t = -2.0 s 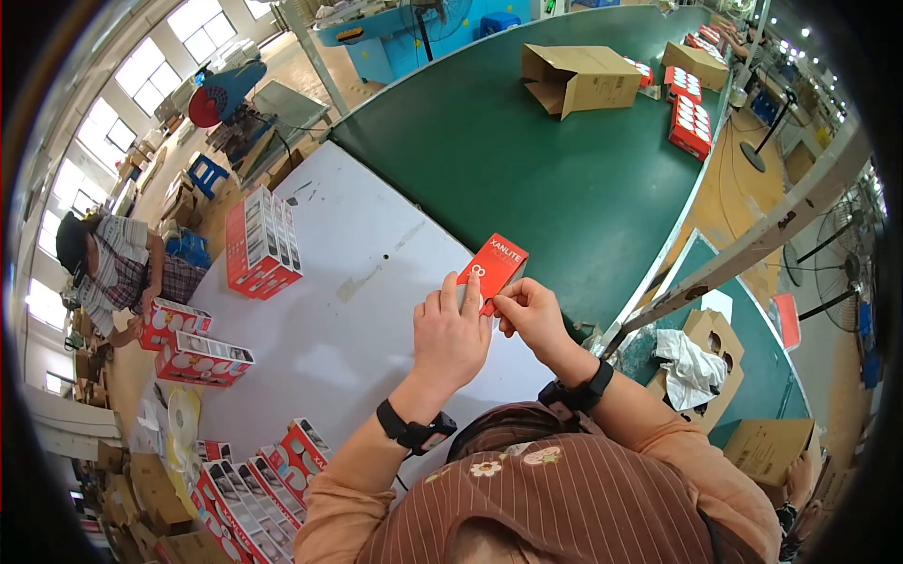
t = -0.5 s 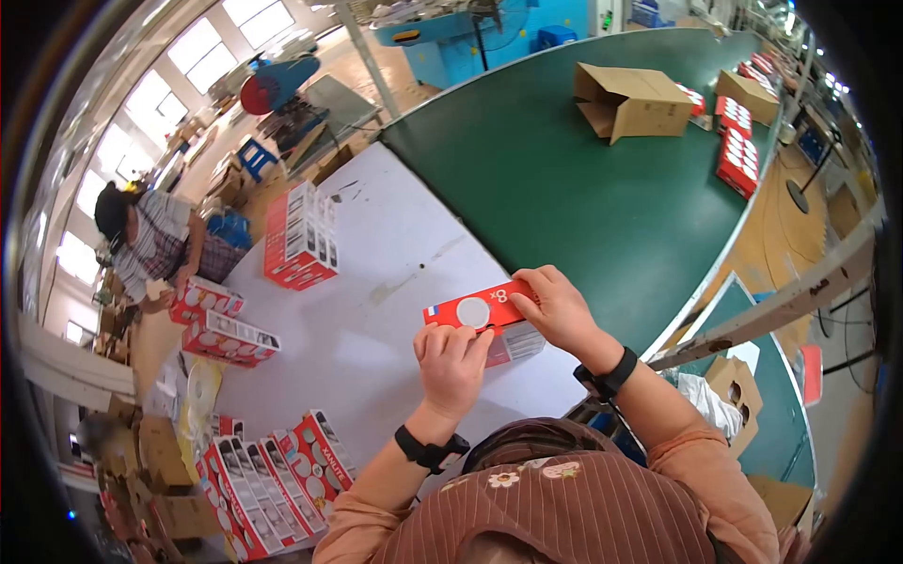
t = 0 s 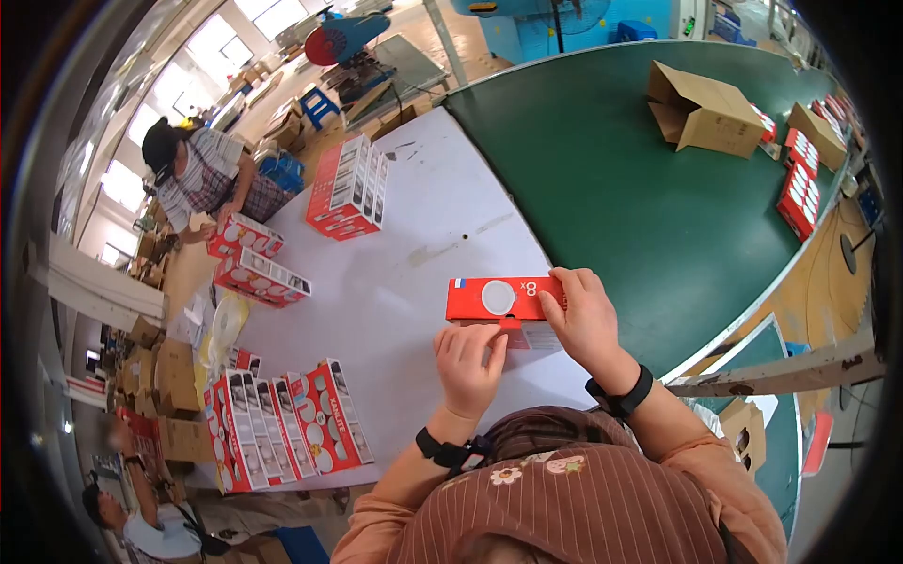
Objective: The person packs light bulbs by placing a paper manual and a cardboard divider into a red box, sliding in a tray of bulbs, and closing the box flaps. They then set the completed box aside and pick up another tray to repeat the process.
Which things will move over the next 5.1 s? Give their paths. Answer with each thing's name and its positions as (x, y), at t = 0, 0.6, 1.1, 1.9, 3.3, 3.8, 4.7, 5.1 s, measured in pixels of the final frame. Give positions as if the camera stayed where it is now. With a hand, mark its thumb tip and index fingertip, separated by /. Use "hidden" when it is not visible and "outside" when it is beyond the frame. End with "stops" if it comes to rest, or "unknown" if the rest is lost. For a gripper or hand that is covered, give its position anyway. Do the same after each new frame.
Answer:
red Xanlite light bulb box: (508, 310) (509, 306) (506, 306) (519, 300) (532, 301) (527, 298) (531, 291) (531, 290)
left hand: (501, 340)/(500, 328) (501, 328)/(497, 322) (500, 326)/(500, 325) (509, 326)/(503, 282) (534, 317)/(523, 274) (523, 338)/(508, 285) (525, 338)/(513, 287) (522, 338)/(521, 293)
right hand: (546, 295)/(557, 274) (542, 288)/(550, 276) (537, 287)/(544, 271) (542, 285)/(541, 270) (530, 302)/(531, 312) (538, 302)/(539, 307) stops

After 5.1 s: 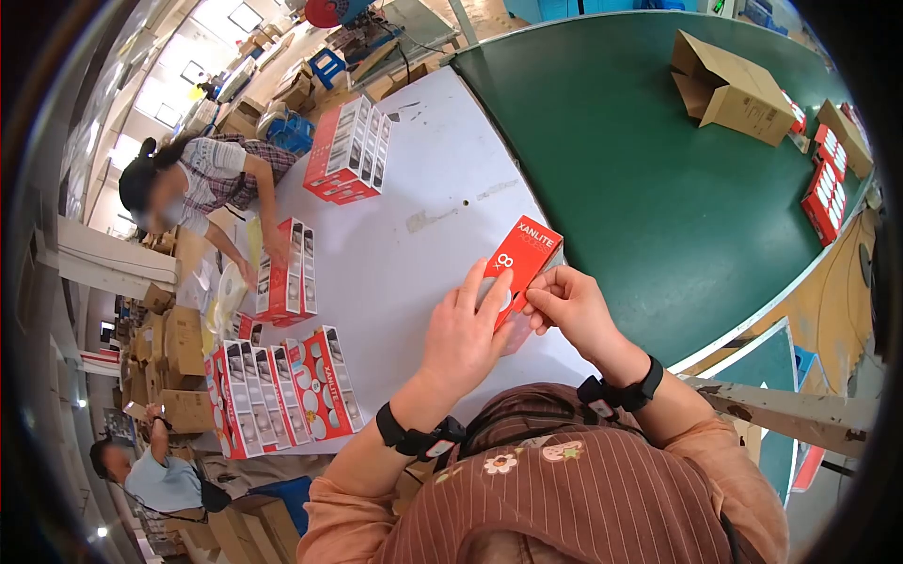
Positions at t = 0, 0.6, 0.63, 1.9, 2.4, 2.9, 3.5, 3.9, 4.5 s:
left hand: (505, 326)/(505, 278) (508, 312)/(508, 294) (509, 312)/(508, 295) (505, 313)/(493, 305) (514, 319)/(499, 304) (505, 307)/(503, 280) (505, 305)/(504, 294) (502, 306)/(495, 300) (503, 309)/(499, 302)
right hand: (531, 290)/(532, 291) (527, 292)/(526, 291) (528, 292)/(526, 291) (537, 309)/(524, 300) (533, 308)/(536, 297) (533, 311)/(537, 304) (534, 310)/(536, 308) (524, 308)/(529, 310) (523, 302)/(529, 308)

